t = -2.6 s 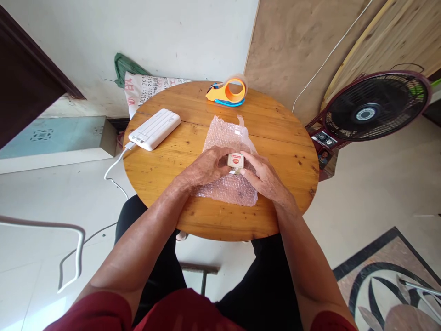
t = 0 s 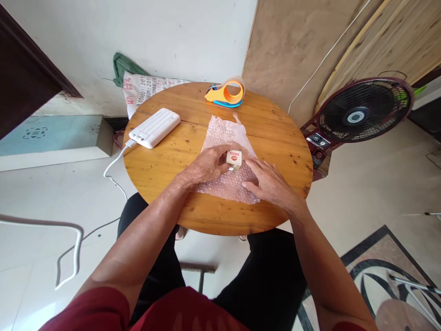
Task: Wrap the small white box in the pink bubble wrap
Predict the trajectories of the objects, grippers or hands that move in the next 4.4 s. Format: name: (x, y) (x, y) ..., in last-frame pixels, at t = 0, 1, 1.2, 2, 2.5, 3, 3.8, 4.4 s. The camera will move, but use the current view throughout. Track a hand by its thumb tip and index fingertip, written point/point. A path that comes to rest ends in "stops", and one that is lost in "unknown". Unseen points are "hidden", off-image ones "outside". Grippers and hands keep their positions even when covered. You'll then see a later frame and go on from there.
pink bubble wrap sheet: hidden (229, 166) (229, 160) (233, 157) (233, 151) (234, 150) (236, 154) (237, 152)
right hand: (246, 182)/(243, 162) (246, 191)/(240, 193) (246, 180)/(239, 185) (253, 165)/(248, 144) (238, 163)/(231, 155) (244, 157)/(236, 149) (245, 159)/(245, 163) (254, 147)/(247, 153)

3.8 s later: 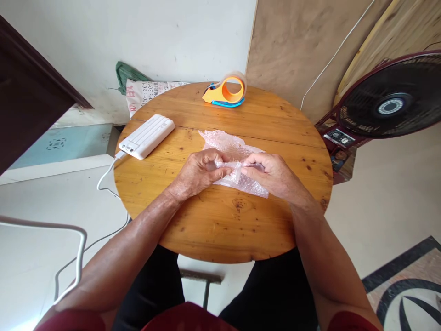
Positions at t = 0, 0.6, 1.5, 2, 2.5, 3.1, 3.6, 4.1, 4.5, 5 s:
left hand: (234, 171)/(222, 171) (226, 191)/(224, 187) (227, 193)/(228, 195) (228, 186)/(223, 188) (229, 179)/(230, 176) (230, 174)/(224, 175) (233, 173)/(226, 173) (231, 170)/(229, 167) (226, 170)/(222, 162) (207, 169)/(199, 163)
right hand: (243, 169)/(244, 174) (253, 155)/(247, 162) (242, 183)/(228, 162) (246, 183)/(229, 162) (238, 183)/(226, 161) (242, 175)/(235, 177) (243, 173)/(243, 175) (242, 172)/(233, 177) (235, 176)/(231, 177) (232, 178)/(229, 181)

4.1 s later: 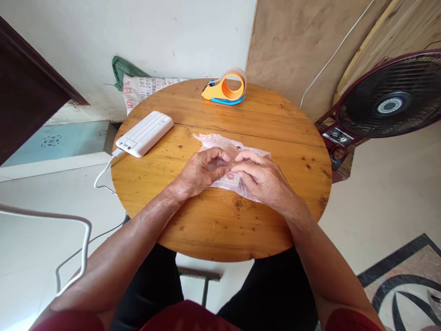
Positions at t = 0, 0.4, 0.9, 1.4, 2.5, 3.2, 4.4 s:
pink bubble wrap sheet: (232, 166) (232, 164) (226, 162) (225, 164) (238, 158) (242, 160) (242, 166)
left hand: (231, 169)/(229, 165) (225, 169)/(222, 160) (207, 167)/(198, 161) (205, 171)/(192, 171) (230, 173)/(221, 176) (230, 180)/(233, 183) (227, 189)/(236, 185)
right hand: (242, 170)/(232, 175) (234, 175)/(231, 176) (232, 176)/(228, 179) (232, 176)/(229, 180) (234, 176)/(227, 171) (241, 178)/(232, 169) (261, 189)/(254, 175)

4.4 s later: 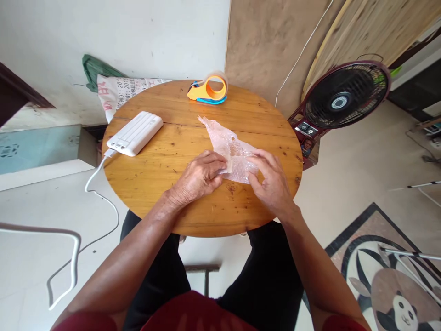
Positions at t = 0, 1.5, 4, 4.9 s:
pink bubble wrap sheet: (233, 154) (231, 156) (227, 154) (223, 151)
right hand: (249, 172)/(243, 161) (241, 165)/(246, 153) (233, 154)/(235, 149) (231, 152)/(233, 143)

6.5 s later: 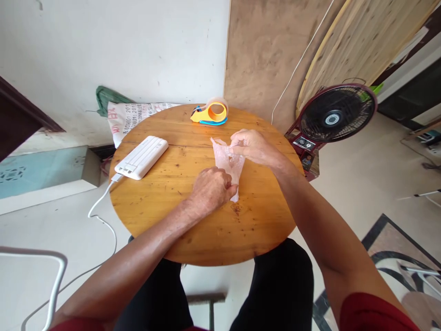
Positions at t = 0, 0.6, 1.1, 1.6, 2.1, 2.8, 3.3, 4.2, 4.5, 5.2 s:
left hand: (232, 185)/(224, 192) (232, 184)/(226, 182) (236, 186)/(233, 164) (236, 188)/(237, 167) (235, 187)/(235, 169) (235, 187)/(237, 168) (237, 187)/(238, 169) (236, 185)/(236, 174) (235, 184)/(235, 178) (235, 180)/(233, 179)
right hand: (230, 150)/(233, 151) (235, 149)/(237, 154) (238, 152)/(242, 155) (236, 146)/(239, 152) (239, 137)/(240, 147) (244, 150)/(241, 151) (235, 152)/(235, 154) (229, 153)/(229, 137) (228, 153)/(228, 138) (231, 145)/(230, 135)

